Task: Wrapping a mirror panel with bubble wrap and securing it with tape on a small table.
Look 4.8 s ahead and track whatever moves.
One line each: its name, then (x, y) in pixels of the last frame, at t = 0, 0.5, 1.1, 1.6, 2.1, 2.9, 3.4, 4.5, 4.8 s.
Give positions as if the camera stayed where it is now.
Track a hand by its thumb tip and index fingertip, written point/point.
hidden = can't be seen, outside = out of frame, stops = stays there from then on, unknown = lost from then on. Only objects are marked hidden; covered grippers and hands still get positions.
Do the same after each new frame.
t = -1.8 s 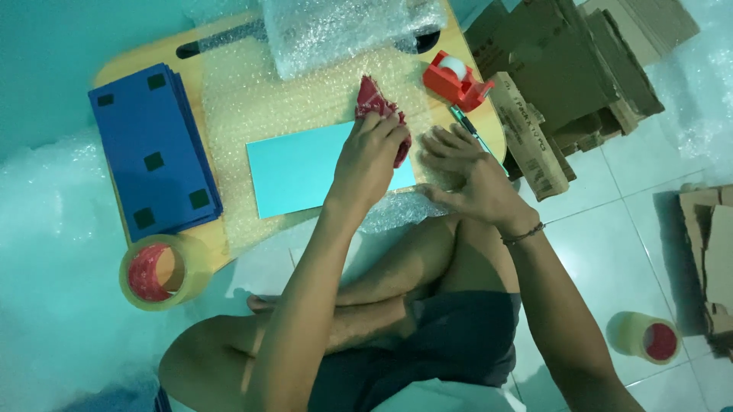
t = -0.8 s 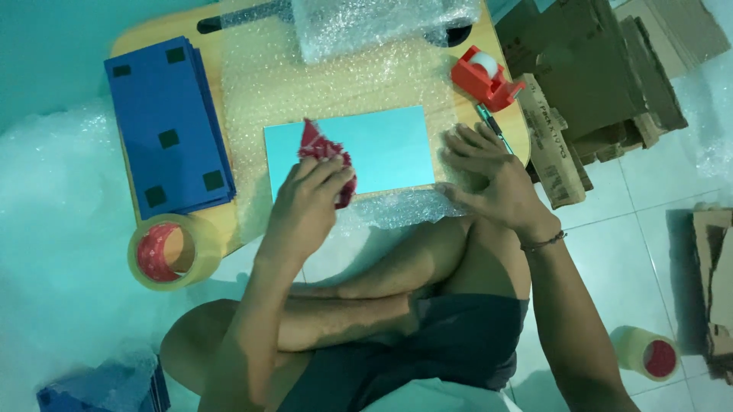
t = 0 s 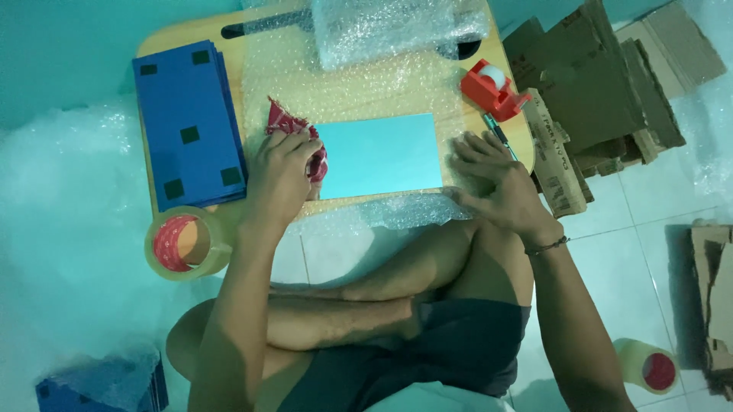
red patterned cloth: (298, 140) (310, 156) (373, 126) (410, 125) (419, 122) (367, 165) (318, 161) (350, 143) (373, 141)
left hand: (311, 165)/(321, 148) (311, 185)/(333, 176) (380, 162)/(398, 144) (415, 150)/(435, 142) (418, 156)/(440, 146) (361, 197)/(387, 187) (321, 188)/(339, 175) (354, 177)/(375, 159) (366, 177)/(394, 157)

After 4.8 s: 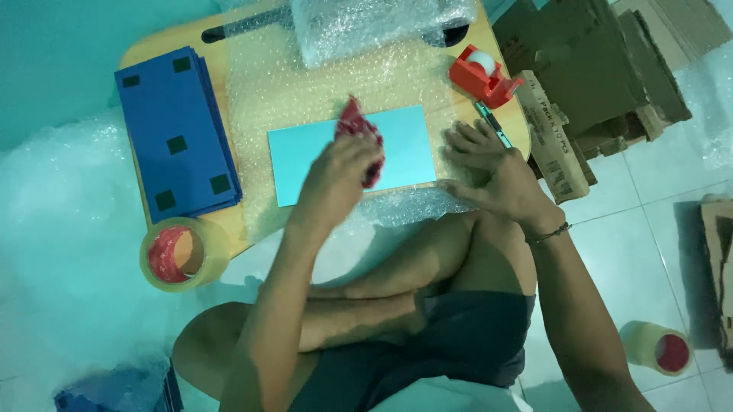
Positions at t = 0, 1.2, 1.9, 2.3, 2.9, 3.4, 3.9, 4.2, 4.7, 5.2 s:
red patterned cloth: (360, 137) (404, 152) (291, 157) (307, 146) (412, 120) (303, 136) (292, 160) (295, 165) (374, 153) (404, 110)
left hand: (356, 174)/(382, 152) (400, 186)/(424, 168) (306, 178)/(316, 158) (331, 191)/(335, 153) (414, 152)/(434, 135) (320, 190)/(325, 148) (305, 185)/(318, 169) (310, 191)/(324, 174) (385, 180)/(400, 163) (413, 135)/(427, 124)

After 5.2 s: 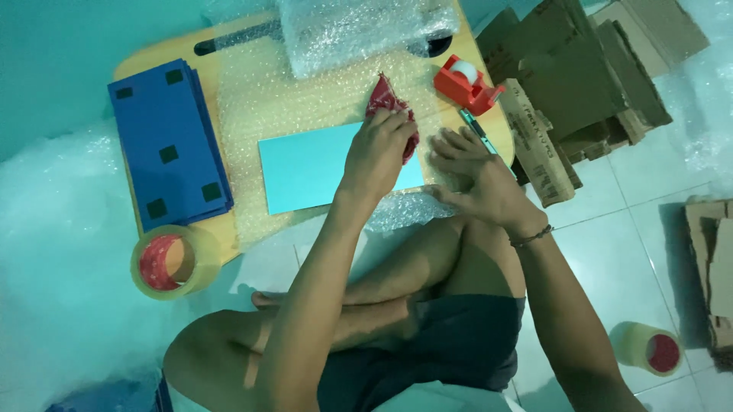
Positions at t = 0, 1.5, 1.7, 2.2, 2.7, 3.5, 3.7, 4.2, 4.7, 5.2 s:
red patterned cloth: (392, 114) (132, 171) stops
blue-backed mirror panel: (340, 164) (329, 165) (333, 162) (334, 162) (333, 162) (331, 165) (328, 165) (317, 92) (323, 150) (326, 166)
left hand: (403, 139)/(416, 128) (232, 192)/(214, 147) (287, 208)/(272, 147) (282, 213)/(280, 137) (281, 216)/(274, 135) (239, 155)/(257, 142) (237, 149)/(251, 140) (200, 126)/(215, 107) (223, 191)/(238, 176) (249, 211)/(262, 199)
right hand: (427, 191)/(429, 157) (409, 185)/(389, 114) (405, 186)/(380, 115) (408, 190)/(381, 112) (407, 189)/(394, 114) (433, 121)/(398, 119) (418, 123)/(398, 118) (434, 73)/(429, 60) (417, 156)/(403, 151) (404, 182)/(399, 180)

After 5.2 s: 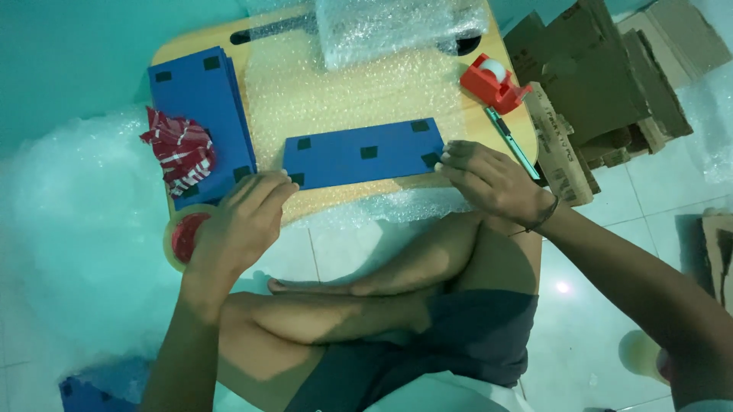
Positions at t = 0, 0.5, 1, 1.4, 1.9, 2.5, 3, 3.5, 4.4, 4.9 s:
left hand: (285, 195)/(298, 184) (288, 201)/(299, 194) (287, 204)/(301, 194) (285, 204)/(299, 192) (341, 236)/(331, 210) (334, 192)/(338, 191) (334, 169)/(334, 168) (334, 164)/(328, 158) (336, 158)/(325, 156) (337, 157)/(325, 157)
right hand: (443, 172)/(439, 170) (445, 186)/(432, 184) (449, 180)/(430, 181) (449, 182)/(433, 180) (410, 222)/(409, 207) (404, 189)/(405, 180) (402, 165)/(403, 155) (401, 159)/(404, 147) (403, 149)/(402, 133) (394, 149)/(402, 132)

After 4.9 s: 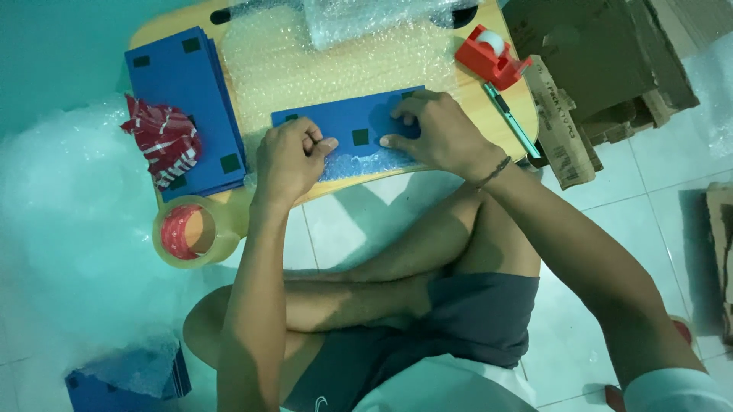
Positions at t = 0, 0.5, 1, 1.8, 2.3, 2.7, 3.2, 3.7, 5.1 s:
left hand: (330, 147)/(317, 147) (330, 144)/(320, 144) (333, 147)/(320, 139) (335, 144)/(316, 140) (334, 141)/(316, 139) (333, 149)/(319, 145) (327, 151)/(320, 145) (325, 158)/(310, 154) (362, 212)/(356, 204)
right hand: (388, 138)/(396, 119) (394, 130)/(398, 119) (388, 138)/(395, 116) (390, 139)/(396, 120) (394, 137)/(394, 123) (390, 141)/(397, 119) (410, 128)/(400, 111) (441, 149)/(440, 139) (503, 87)/(507, 64)

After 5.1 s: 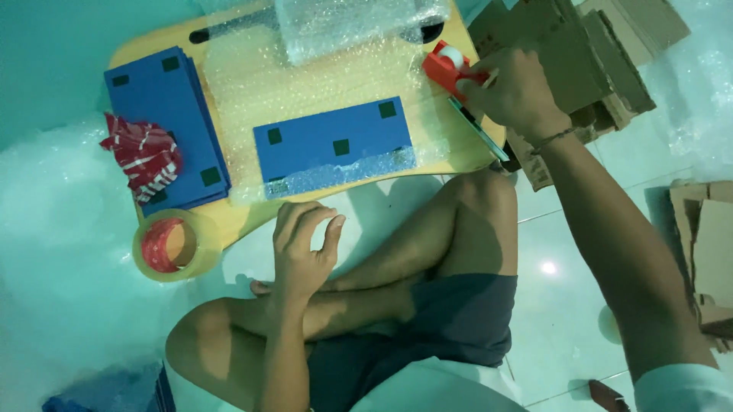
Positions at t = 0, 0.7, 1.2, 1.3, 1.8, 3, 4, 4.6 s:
red tape dispenser: (455, 71) (447, 68) (471, 75) (467, 83) (370, 165) (346, 179) (350, 186) (320, 178)
left hand: (340, 220)/(334, 213) (402, 152)/(390, 129) (447, 111)/(433, 57) (447, 134)/(425, 54) (360, 182)/(355, 136) (339, 197)/(331, 145) (335, 201)/(325, 149) (308, 197)/(302, 144)
right hand: (469, 94)/(472, 73) (471, 84)/(474, 66) (497, 101)/(498, 77) (485, 115)/(491, 90) (404, 169)/(404, 170) (397, 189)/(392, 193) (403, 198)/(400, 201) (428, 199)/(419, 206)

